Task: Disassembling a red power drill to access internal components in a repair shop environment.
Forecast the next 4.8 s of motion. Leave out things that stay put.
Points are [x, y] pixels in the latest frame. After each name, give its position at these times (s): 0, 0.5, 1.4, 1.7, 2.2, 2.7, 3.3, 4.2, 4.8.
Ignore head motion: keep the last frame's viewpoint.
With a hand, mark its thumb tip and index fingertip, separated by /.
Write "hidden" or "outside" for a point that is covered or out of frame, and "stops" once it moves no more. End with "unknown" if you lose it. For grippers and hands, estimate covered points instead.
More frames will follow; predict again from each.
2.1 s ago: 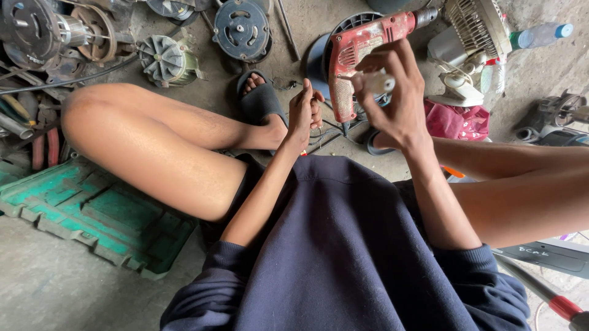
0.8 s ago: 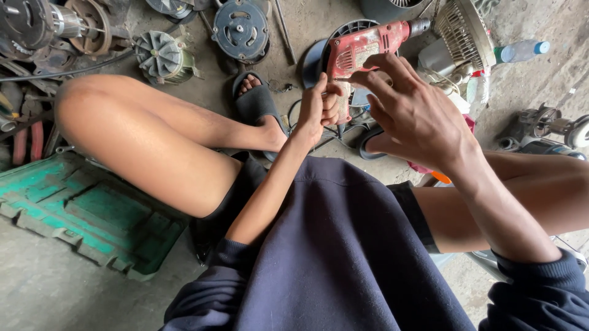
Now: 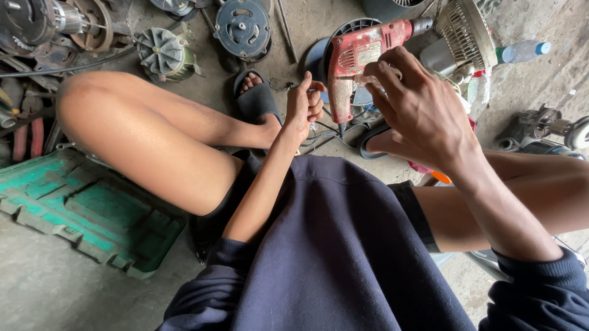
clear-handled screwdriver: [370, 79] [372, 81] [371, 84] [370, 84] [366, 87] [366, 87] [365, 88] [370, 89] [393, 91]
left hand: [306, 72]/[322, 90] [311, 73]/[322, 89] [310, 75]/[322, 92] [311, 75]/[322, 92] [311, 76]/[322, 93] [311, 77]/[323, 94] [310, 77]/[322, 94] [314, 73]/[325, 94] [336, 83]/[333, 77]
right hand: [364, 115]/[367, 73] [379, 89]/[379, 73] [378, 97]/[371, 81] [368, 131]/[365, 85] [367, 93]/[367, 82] [371, 100]/[368, 80] [373, 101]/[369, 83] [384, 102]/[382, 85] [395, 110]/[408, 86]

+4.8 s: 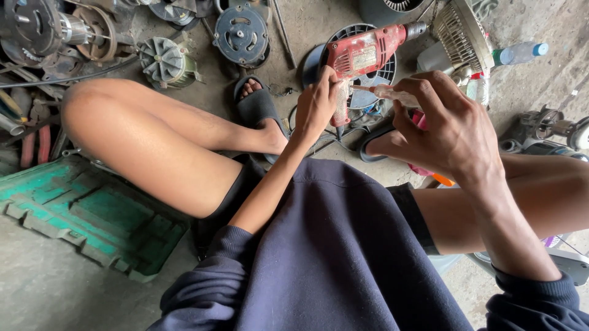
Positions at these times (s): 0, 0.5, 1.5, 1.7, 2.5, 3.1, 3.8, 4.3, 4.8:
clear-handled screwdriver: [388, 93] [411, 89] [416, 104] [449, 105] [410, 126] [421, 128] [399, 136] [436, 128] [421, 28]
bunch of small metal screws: hidden hidden hidden [359, 96] [367, 104] [372, 118] [367, 123] [364, 120] hidden
left hand: [335, 86]/[332, 81] [337, 79]/[338, 80] [366, 73]/[383, 80] [331, 60]/[382, 57] [337, 62]/[405, 50] [355, 67]/[420, 65] [350, 73]/[418, 71] [345, 75]/[405, 77] [285, 75]/[292, 101]
right hand: [391, 112]/[403, 87] [419, 102]/[428, 78] [381, 88]/[391, 82] [408, 83]/[421, 76] [389, 143]/[392, 97] [391, 134]/[388, 100] [402, 136]/[388, 110] [402, 115]/[413, 102] [461, 11]/[455, 1]

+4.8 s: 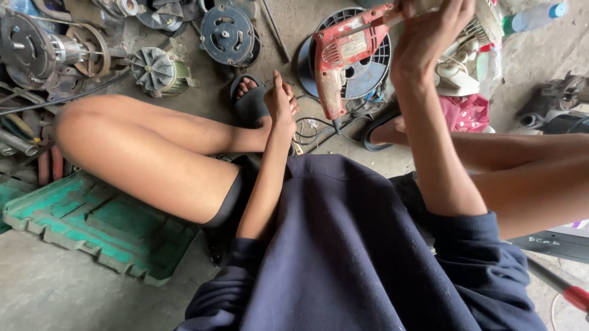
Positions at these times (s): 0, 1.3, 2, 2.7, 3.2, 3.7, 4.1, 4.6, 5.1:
clear-handled screwdriver: [405, 11] [343, 53] [333, 38] [329, 30] [331, 30] [332, 32] [335, 30] [336, 34] [329, 38]
left hand: [273, 73]/[283, 99] [299, 48]/[312, 60] [321, 49]/[311, 41] stops
right hand: outside [331, 60]/[358, 30] [341, 47]/[336, 12] [334, 36]/[324, 13] [343, 36]/[329, 11] [342, 37]/[333, 17] [343, 35]/[337, 16] [344, 38]/[338, 19] [345, 43]/[329, 18]

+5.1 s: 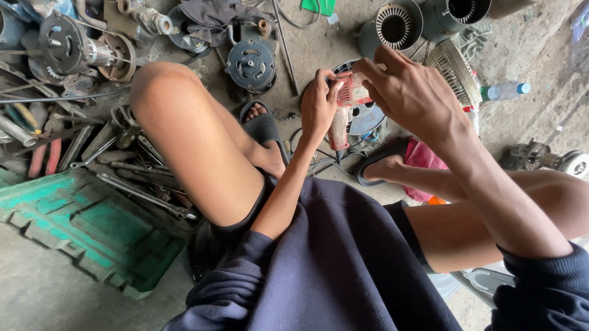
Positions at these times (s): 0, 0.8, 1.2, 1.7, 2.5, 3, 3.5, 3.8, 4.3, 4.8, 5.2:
clear-handled screwdriver: [357, 76] [364, 72] [362, 76] [362, 77] [362, 76] [358, 78] [359, 76] [357, 77] [358, 77] [405, 72] [416, 78]
left hand: [339, 85]/[333, 79] [339, 84]/[331, 77] [338, 84]/[330, 76] [339, 85]/[331, 77] [346, 89]/[326, 76] [349, 91]/[329, 82] [352, 93]/[329, 81] [352, 92]/[328, 80] [345, 88]/[328, 80] [327, 82]/[329, 79] [328, 80]/[331, 76]
right hand: [370, 83]/[360, 61] [368, 83]/[364, 56] [365, 76]/[371, 56] [365, 89]/[367, 62] [367, 91]/[368, 59] [366, 86]/[365, 62] [362, 78]/[374, 66] [361, 80]/[368, 66] [364, 79]/[369, 66] [411, 75]/[417, 66] [422, 80]/[428, 69]

